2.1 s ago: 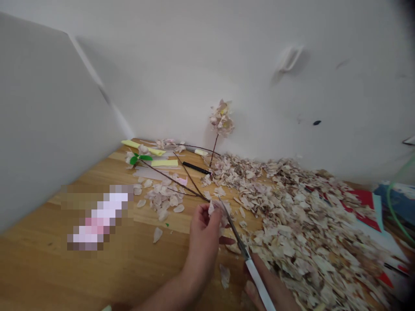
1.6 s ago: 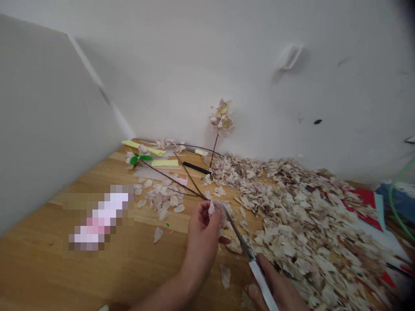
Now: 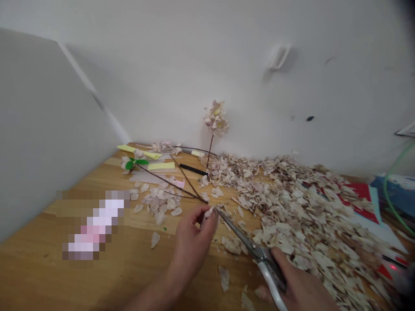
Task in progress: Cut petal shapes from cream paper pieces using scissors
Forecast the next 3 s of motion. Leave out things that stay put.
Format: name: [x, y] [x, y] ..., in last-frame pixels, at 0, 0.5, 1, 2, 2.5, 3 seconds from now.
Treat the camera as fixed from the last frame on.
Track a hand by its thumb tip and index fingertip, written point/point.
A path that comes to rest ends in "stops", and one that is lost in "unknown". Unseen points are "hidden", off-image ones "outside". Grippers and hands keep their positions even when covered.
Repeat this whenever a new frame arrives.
scissors with white and grey handles: [257, 253] [259, 254] [264, 256] [249, 209] [261, 207] [256, 206]
cream paper petal piece: [211, 214] [212, 215] [216, 216] [224, 217] [226, 221] [224, 218]
right hand: [260, 281]/[263, 257] [264, 282]/[264, 260] [270, 283]/[268, 263] [234, 224]/[243, 219] [236, 221]/[248, 220] [239, 221]/[248, 217]

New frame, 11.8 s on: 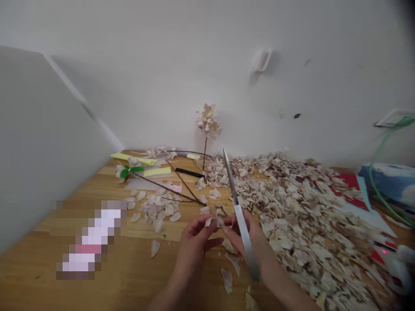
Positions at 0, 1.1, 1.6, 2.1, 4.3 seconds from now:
scissors with white and grey handles: [237, 205] hidden [216, 245] [212, 241] hidden
cream paper petal piece: [214, 222] [195, 211] [184, 205] stops
left hand: [215, 219]/[214, 218] [195, 208]/[190, 208] [185, 202]/[179, 203] [187, 203]/[183, 203] [188, 205]/[186, 210]

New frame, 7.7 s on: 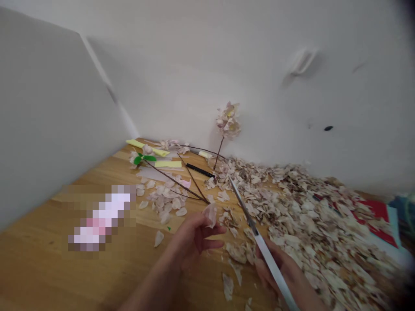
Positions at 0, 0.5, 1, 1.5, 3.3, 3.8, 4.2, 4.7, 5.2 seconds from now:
scissors with white and grey handles: [254, 231] [249, 202] [261, 209] [253, 211] hidden hidden hidden [228, 237] [227, 239]
cream paper petal piece: [211, 215] [230, 236] [226, 218] [223, 220] [208, 200] stops
left hand: [212, 222]/[215, 219] [230, 240]/[231, 234] [234, 223]/[229, 220] [230, 222]/[225, 220] [209, 200]/[206, 204] [209, 200]/[207, 203] [209, 202]/[208, 204] [208, 201]/[207, 204] [208, 202]/[204, 200]
right hand: [250, 257]/[251, 255] [234, 224]/[244, 219] [237, 220]/[247, 220] [235, 230]/[244, 228] unknown

